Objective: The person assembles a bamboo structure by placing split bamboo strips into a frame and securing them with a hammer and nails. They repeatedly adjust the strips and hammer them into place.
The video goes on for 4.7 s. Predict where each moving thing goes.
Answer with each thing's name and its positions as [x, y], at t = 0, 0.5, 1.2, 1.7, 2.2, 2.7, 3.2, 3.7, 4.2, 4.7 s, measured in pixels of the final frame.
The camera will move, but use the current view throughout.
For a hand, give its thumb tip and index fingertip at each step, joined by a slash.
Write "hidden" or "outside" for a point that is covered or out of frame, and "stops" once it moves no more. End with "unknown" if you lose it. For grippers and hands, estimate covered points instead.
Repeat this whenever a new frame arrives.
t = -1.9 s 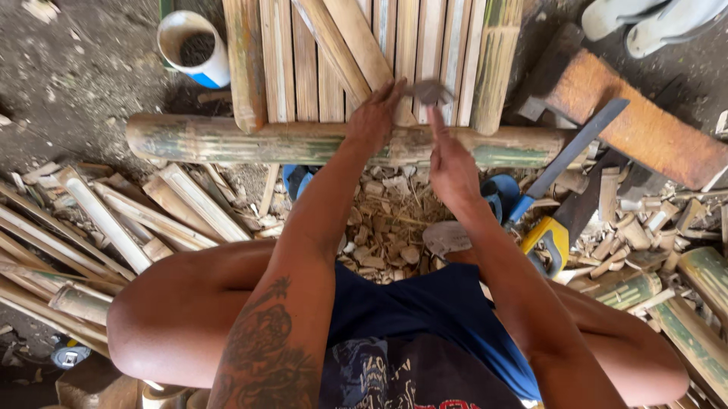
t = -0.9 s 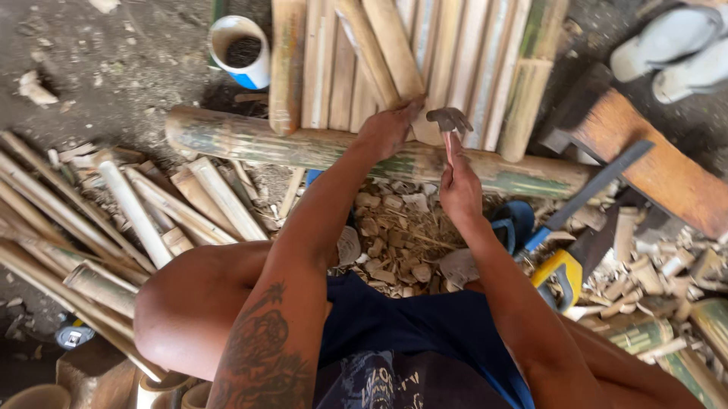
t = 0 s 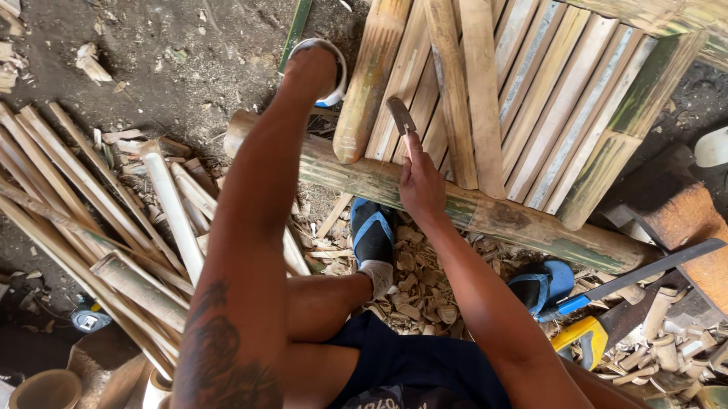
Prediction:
claw hammer with orange and black handle: [412, 145] [517, 55] [518, 58] [518, 44] [520, 64] [504, 122] [509, 125] [489, 40] [523, 56] [480, 38]
left hand: [326, 76]/[324, 70] outside/[396, 11] outside outside outside [460, 60]/[480, 25] [462, 52]/[479, 21] [460, 56]/[476, 24] stops
right hand: [408, 159]/[416, 129] [513, 49]/[540, 6] [521, 54]/[541, 2] [519, 41]/outside [519, 60]/[538, 13] [517, 106]/[531, 72] [517, 112]/[534, 75] [500, 52]/[505, 6] [523, 27]/outside [498, 42]/outside

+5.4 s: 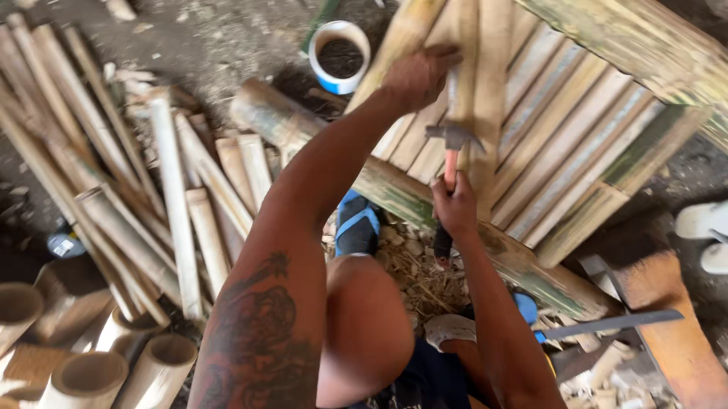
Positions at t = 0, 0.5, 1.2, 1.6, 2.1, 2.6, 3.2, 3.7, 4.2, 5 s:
claw hammer with orange and black handle: [450, 176] [417, 181] [425, 180] [412, 177] stops
machete with blue handle: [597, 326] [597, 326] [597, 326] [597, 326] [597, 326] [597, 326] [610, 318] outside [691, 309] [698, 307]
split bamboo strip: [234, 170] [234, 170] [261, 195] [311, 72] [508, 145] [505, 127] [616, 279] [591, 278] [597, 281] [599, 274]
left hand: [441, 80]/[459, 62] [298, 201]/[303, 188] [253, 235]/[228, 218] [250, 158]/[249, 140] [526, 109]/[563, 106] [500, 149]/[504, 121] [599, 305]/[620, 285] [587, 307]/[600, 290] [590, 311]/[606, 291] [590, 304]/[600, 284]
right hand: [435, 183]/[439, 185] [373, 208]/[376, 195] [338, 219]/[331, 207] [394, 198]/[390, 176] [532, 239]/[549, 219] [521, 217]/[536, 201] [545, 322]/[569, 343] [661, 364]/[686, 375] [627, 326]/[642, 333] [632, 326]/[649, 331]

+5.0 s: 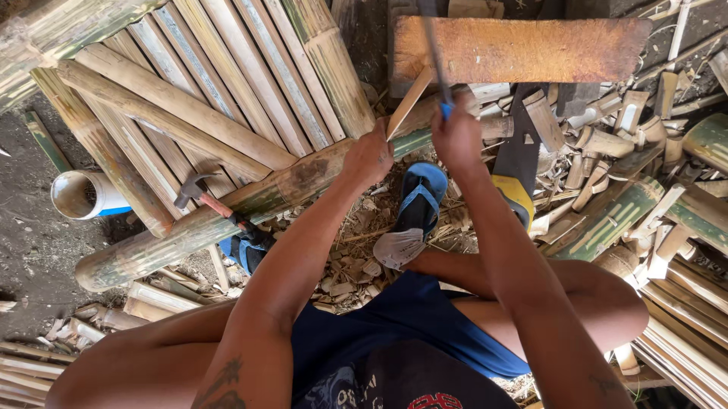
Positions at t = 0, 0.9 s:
machete with blue handle: [435, 57] [308, 113]
split bamboo strip: [407, 106] [239, 138]
left hand: [392, 145]/[387, 122] [204, 109]/[166, 90]
right hand: [441, 118]/[456, 104] [329, 189]/[340, 179]

